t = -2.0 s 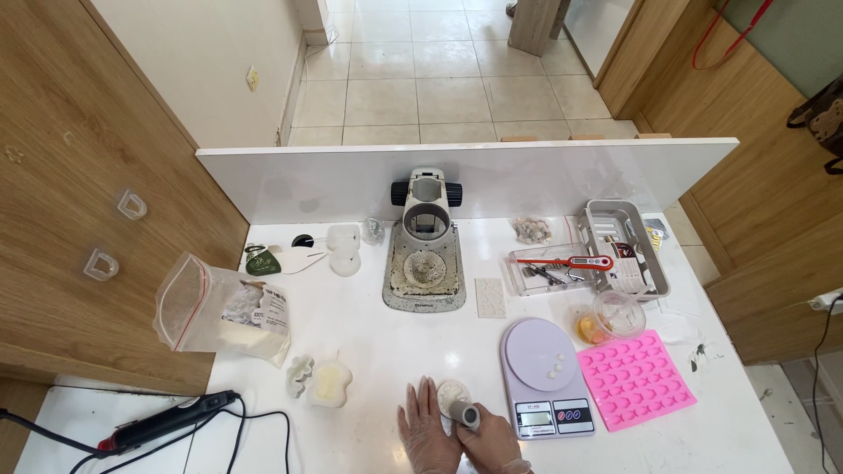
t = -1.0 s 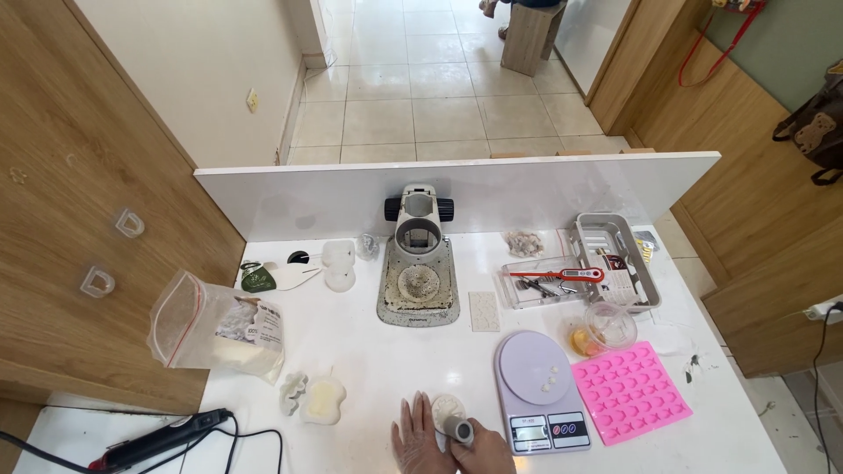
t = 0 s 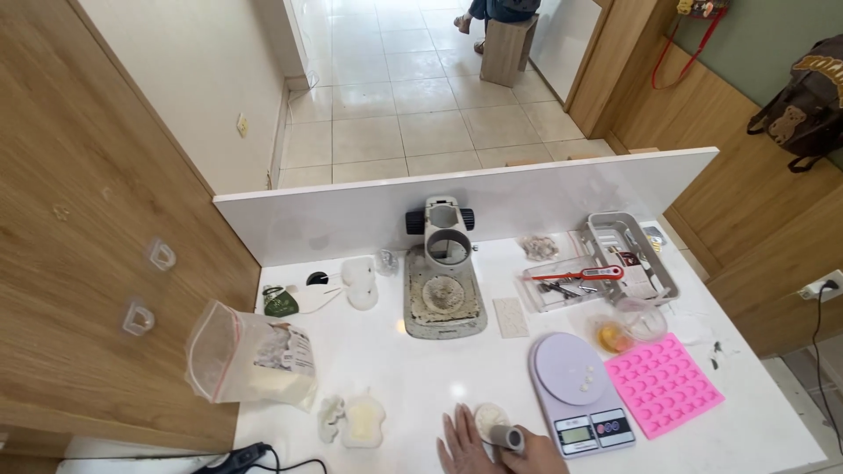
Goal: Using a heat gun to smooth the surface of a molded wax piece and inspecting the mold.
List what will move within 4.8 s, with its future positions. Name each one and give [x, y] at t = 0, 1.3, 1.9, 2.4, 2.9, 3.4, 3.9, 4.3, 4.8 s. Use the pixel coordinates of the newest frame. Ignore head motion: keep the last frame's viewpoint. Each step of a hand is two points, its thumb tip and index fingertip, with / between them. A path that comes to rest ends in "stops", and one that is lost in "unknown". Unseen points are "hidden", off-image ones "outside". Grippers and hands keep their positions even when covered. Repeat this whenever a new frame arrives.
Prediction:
small grey handheld heat gun: [507, 437] hidden [524, 440] [534, 411] [530, 406] [520, 429] [531, 415] [533, 417] [530, 423]

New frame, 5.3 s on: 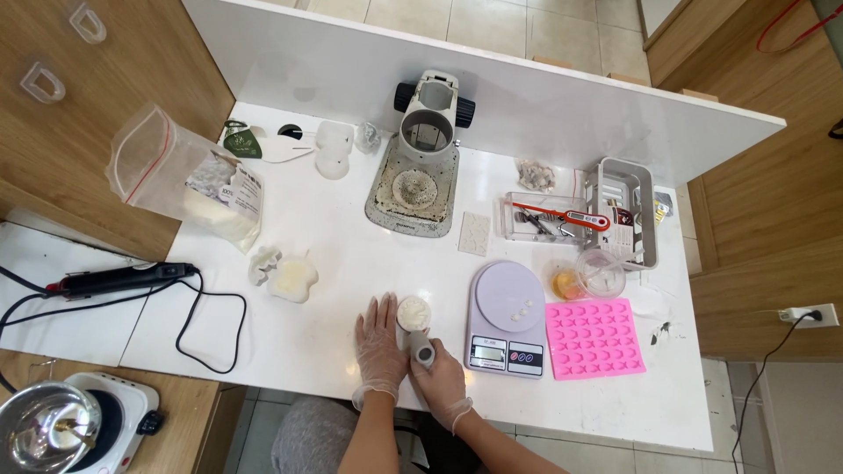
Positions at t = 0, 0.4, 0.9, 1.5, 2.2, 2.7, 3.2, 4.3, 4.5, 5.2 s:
small grey handheld heat gun: [421, 349] [423, 348] [424, 347] [437, 336] [435, 341] [440, 338] [440, 337] [442, 338] [444, 340] [438, 346]
left hand: [406, 340]/[391, 297] [411, 336]/[395, 295] [415, 346]/[404, 298] [423, 346]/[396, 306] stops
right hand: [412, 360]/[423, 349] [413, 359]/[425, 349] [411, 356]/[427, 347] [418, 344]/[433, 337] [417, 350]/[432, 343] [419, 349]/[435, 343] [418, 346]/[434, 341] [432, 346]/[439, 334] [432, 348]/[441, 337] [425, 354]/[434, 341]

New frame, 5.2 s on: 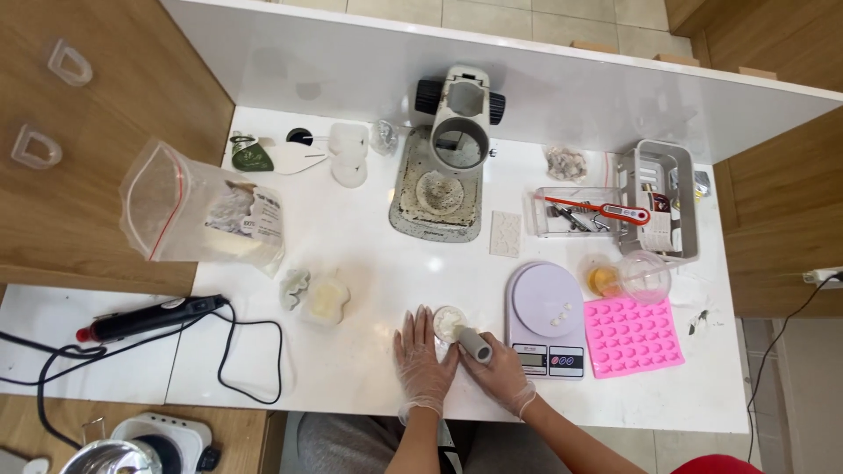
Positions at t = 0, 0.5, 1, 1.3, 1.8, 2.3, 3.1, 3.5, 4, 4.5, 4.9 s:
small grey handheld heat gun: [474, 345] [468, 343] [487, 349] [508, 366] [483, 373] [466, 377] [458, 379] [473, 380] [489, 373] stops
round white mold filled with wax: [449, 324] [449, 324] [449, 324] [446, 330] [449, 364] [450, 379] [446, 387] [456, 389] stops
left hand: [457, 346]/[425, 309] [451, 345]/[427, 310] [463, 349]/[422, 308] [465, 345]/[433, 300] [464, 390]/[429, 347] [465, 396]/[430, 358] [467, 400]/[434, 362] [459, 398]/[421, 363] [463, 404]/[435, 373] [465, 406]/[431, 373] [465, 405]/[411, 363]
right hand: [462, 355]/[469, 340] [455, 354]/[461, 338] [466, 354]/[478, 351] [488, 383]/[496, 371] [481, 402]/[491, 380] [470, 393]/[472, 379] [466, 391]/[467, 378] [479, 387]/[474, 399] [502, 379]/[484, 392] [507, 373]/[485, 387] [508, 380]/[486, 390]

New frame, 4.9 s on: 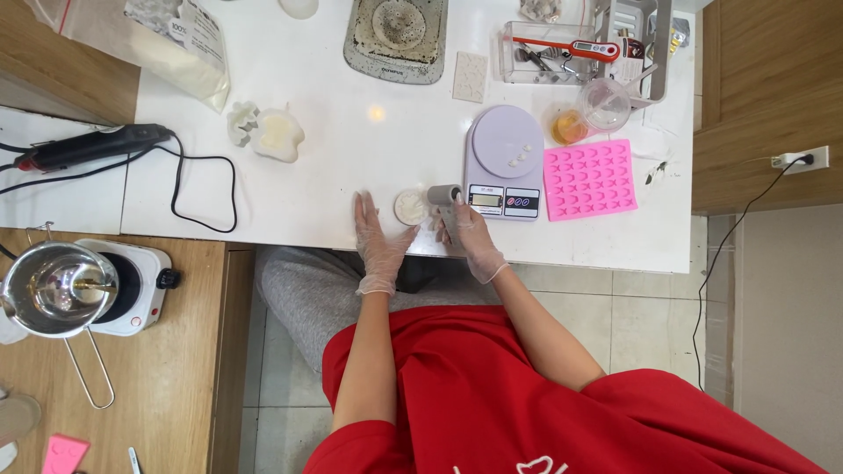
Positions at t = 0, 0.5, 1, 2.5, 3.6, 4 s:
small grey handheld heat gun: [444, 195] [426, 201] [429, 202] [442, 220] [430, 212] [425, 213]
left hand: [420, 232]/[368, 190] [424, 233]/[392, 193] [422, 232]/[391, 193] [426, 231]/[406, 193] stops
right hand: [458, 197]/[438, 212] [426, 203]/[427, 217] [426, 223]/[434, 210] [432, 244]/[437, 217] [420, 231]/[432, 221] [417, 232]/[430, 221]

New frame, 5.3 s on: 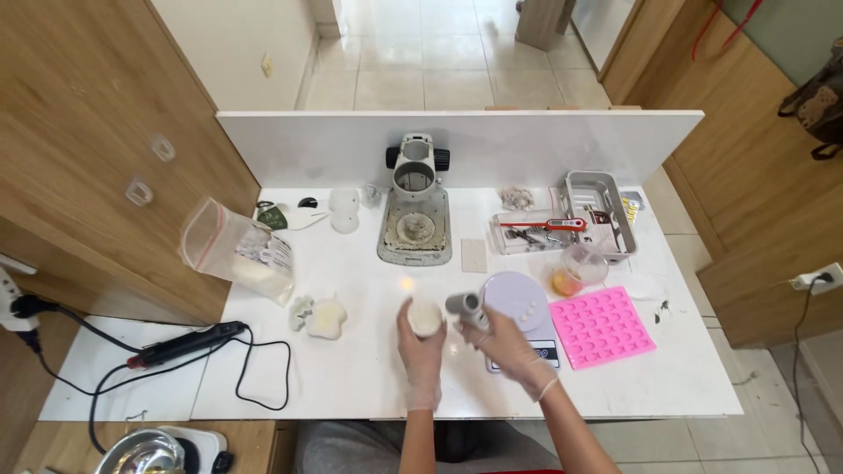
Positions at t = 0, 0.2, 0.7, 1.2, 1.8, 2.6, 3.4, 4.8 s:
small grey handheld heat gun: [465, 307] [495, 236] [539, 264] [530, 276] [572, 283] [573, 282] [561, 285] [529, 292]
round white mold filled with wax: [424, 317] [413, 230] [482, 203] [487, 218] [495, 235] [493, 259] [498, 272] [477, 258]
left hand: [446, 326]/[411, 297] [442, 250]/[394, 208] [510, 236]/[475, 158] [514, 257]/[474, 167] [535, 276]/[484, 185] [516, 303]/[493, 209] [517, 318]/[504, 221] [499, 312]/[477, 210]
right hand: [459, 328]/[460, 308] [475, 269]/[477, 248] [501, 294]/[520, 271] [498, 300]/[514, 279] [531, 307]/[542, 275] [537, 310]/[540, 289] [528, 316]/[539, 289] [505, 329]/[514, 308]

